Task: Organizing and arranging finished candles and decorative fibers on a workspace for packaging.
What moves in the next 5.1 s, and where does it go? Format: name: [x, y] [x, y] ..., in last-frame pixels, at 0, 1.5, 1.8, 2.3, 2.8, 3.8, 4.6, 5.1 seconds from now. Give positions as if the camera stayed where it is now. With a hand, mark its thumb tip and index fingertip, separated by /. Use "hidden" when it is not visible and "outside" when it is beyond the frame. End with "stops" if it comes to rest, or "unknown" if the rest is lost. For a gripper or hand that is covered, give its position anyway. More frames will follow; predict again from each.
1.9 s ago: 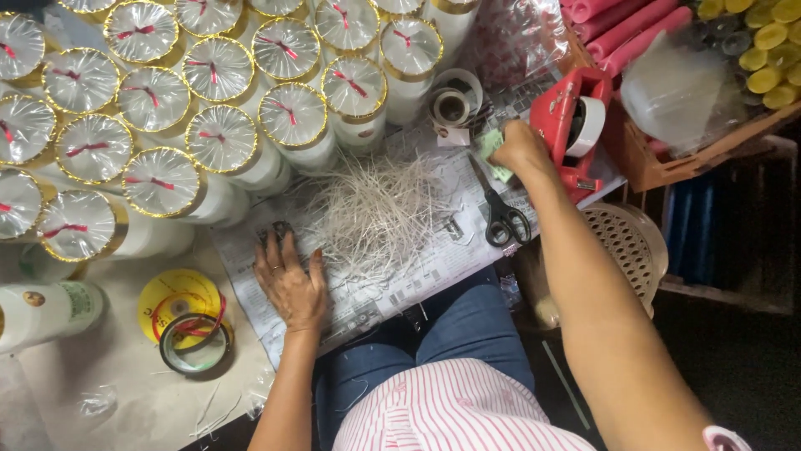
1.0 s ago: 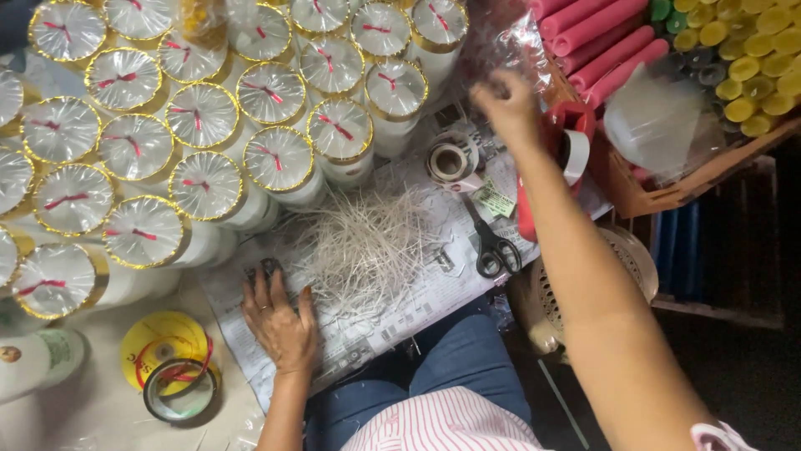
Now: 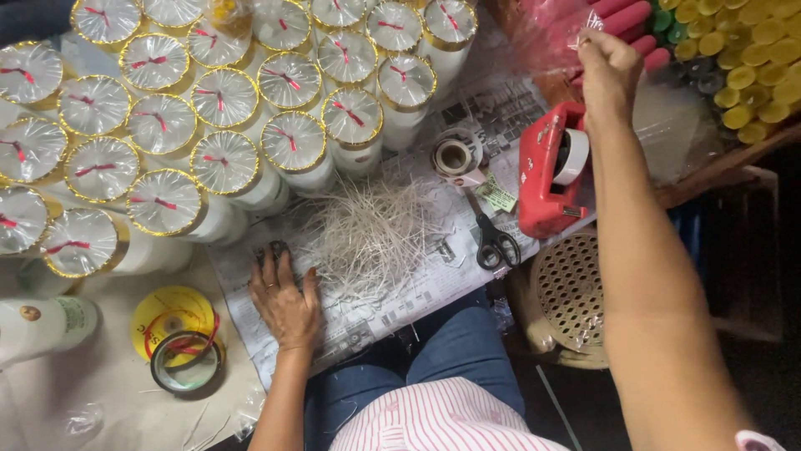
clear plastic bag with red hearts: [553, 38] [263, 363] [295, 336] [304, 323] [305, 321] [304, 315] [248, 331] [278, 319]
bundle of white fibers: [373, 233] [355, 248] [358, 235] [376, 211] [524, 54] [501, 92] stops
left hand: [311, 271]/[285, 253] [253, 336]/[257, 332] [275, 311]/[270, 307] [280, 305]/[275, 306] [284, 307]/[275, 304] [278, 300]/[275, 292] [227, 312]/[216, 303] [254, 307]/[249, 296]
right hand: [583, 46]/[583, 27] [334, 276]/[356, 197] [349, 262]/[332, 228] [373, 197]/[369, 189] [533, 26]/[548, 10] [459, 93]/[484, 45] [302, 273]/[294, 261] [383, 241]/[381, 247]

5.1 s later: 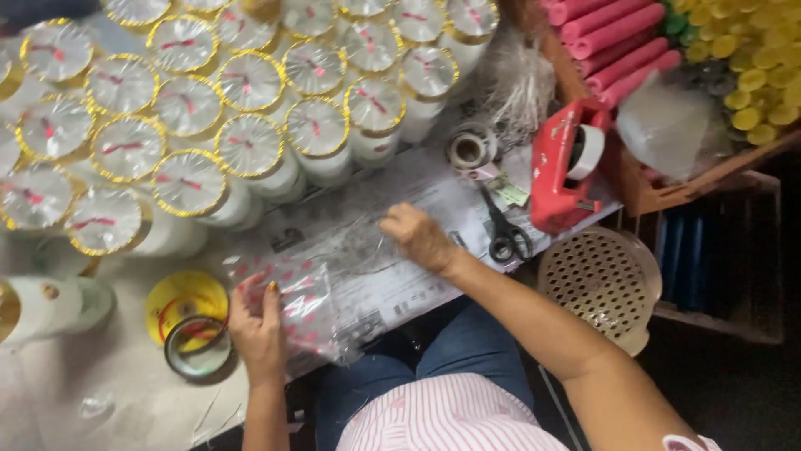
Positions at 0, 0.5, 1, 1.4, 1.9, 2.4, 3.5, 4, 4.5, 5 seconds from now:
clear plastic bag with red hearts: [294, 301] [316, 288] [422, 298] [613, 277] hidden hidden hidden hidden hidden hidden
dark tape roll: [198, 347] [198, 347] [198, 347] [198, 347] [198, 347] [190, 351] [160, 361] stops
left hand: [271, 289]/[265, 278] [292, 272]/[283, 263] [400, 288]/[392, 279] [342, 292]/[341, 290] [335, 305]/[332, 301] [232, 335]/[230, 326] [135, 346]/[103, 339] [210, 251]/[125, 259] [196, 224]/[101, 244] [81, 321]/[35, 315]
right hand: [397, 230]/[395, 234] [460, 115]/[474, 77] [435, 285]/[432, 290] [646, 272]/[647, 263] [583, 415]/[601, 401] [414, 318]/[407, 311] [361, 334]/[354, 323] [379, 157]/[383, 118] [333, 148]/[331, 91] [281, 132]/[283, 63]

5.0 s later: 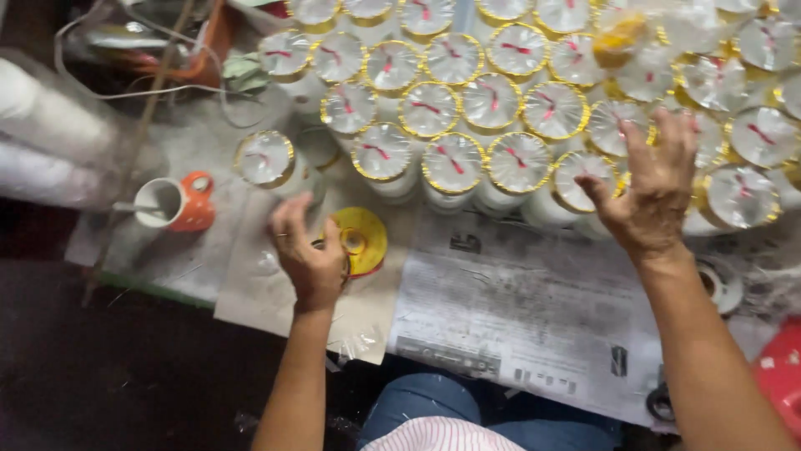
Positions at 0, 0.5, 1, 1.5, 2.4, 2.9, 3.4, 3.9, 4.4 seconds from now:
white gold-rimmed wrapped candle: [275, 165] [274, 163] [269, 14] outside outside outside outside stops
white gold-rimmed wrapped candle: [290, 63] [290, 63] [290, 63] [290, 63] [290, 63] [285, 44] [282, 58] [210, 1] outside
left hand: [323, 218]/[308, 197] [302, 165]/[239, 124] [297, 27]/outside outside outside [319, 35]/outside [309, 88]/[278, 15] [252, 16]/outside outside
right hand: [578, 180]/[620, 120] [578, 174]/[607, 128] [580, 171]/[595, 130] [575, 170]/[597, 124] [565, 171]/[589, 126] [576, 175]/[596, 132] [577, 176]/[597, 134] [579, 172]/[600, 130] [576, 172]/[600, 127]

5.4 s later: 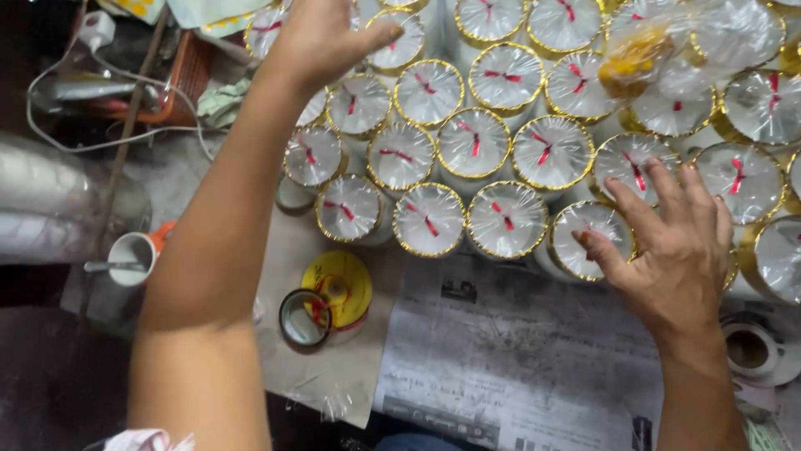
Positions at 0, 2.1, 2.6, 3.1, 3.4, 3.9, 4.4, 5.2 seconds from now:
white gold-rimmed wrapped candle: [353, 210] hidden hidden outside outside hidden hidden hidden
white gold-rimmed wrapped candle: [429, 222] [429, 222] [429, 222] [429, 222] [429, 222] [429, 222] [429, 222] [315, 164]

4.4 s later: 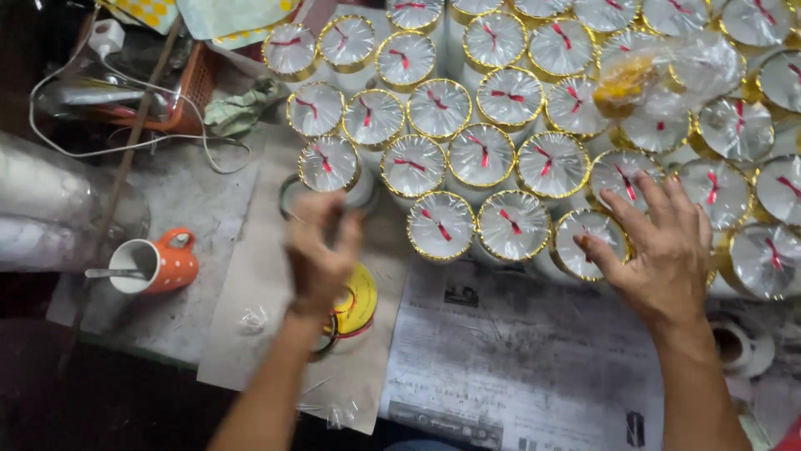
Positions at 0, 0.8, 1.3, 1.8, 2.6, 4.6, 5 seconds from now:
white gold-rimmed wrapped candle: [441, 227] [343, 171] outside outside outside outside outside
white gold-rimmed wrapped candle: [512, 227] [512, 227] [512, 227] [512, 227] [512, 227] outside outside
left hand: [351, 213]/[343, 197] [361, 208]/[288, 106] outside outside outside outside [377, 13]/outside

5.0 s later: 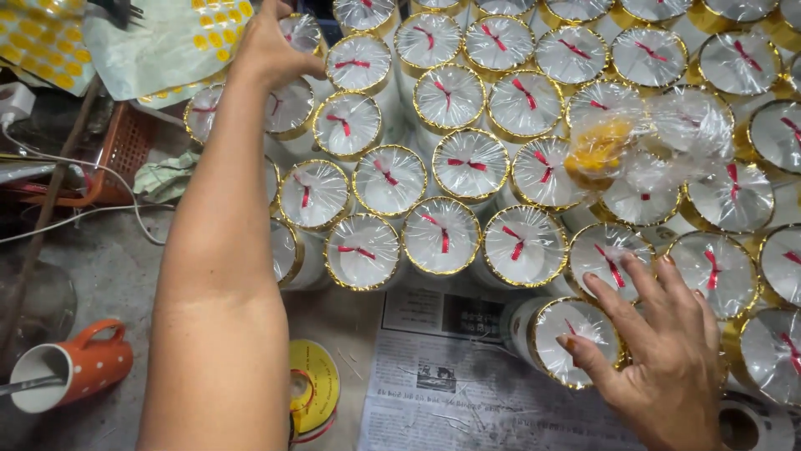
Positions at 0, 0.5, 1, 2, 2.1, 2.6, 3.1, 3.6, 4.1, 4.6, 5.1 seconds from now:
white gold-rimmed wrapped candle: [567, 340] [567, 340] [586, 349] [193, 23] [203, 26] [240, 43] [239, 58] [241, 70] stops
white gold-rimmed wrapped candle: hidden hidden hidden [616, 336] [616, 336] [616, 336] [616, 336] [616, 336] [661, 323] [358, 372] [179, 162]
left hand: [323, 73]/[287, 14] [324, 72]/[307, 3] [591, 398]/[588, 302] outside outside [275, 68]/[218, 22] [257, 67]/[205, 17] [571, 433]/[579, 396] [718, 434]/[629, 324] outside/[299, 401] [207, 174]/[97, 178]
right hand: [568, 343]/[591, 281] [590, 337]/[600, 278] [614, 333]/[604, 278] [603, 332]/[603, 280] [603, 332]/[603, 279] [600, 327]/[602, 276] [595, 321]/[604, 276] [689, 342]/[650, 305] outside outside outside

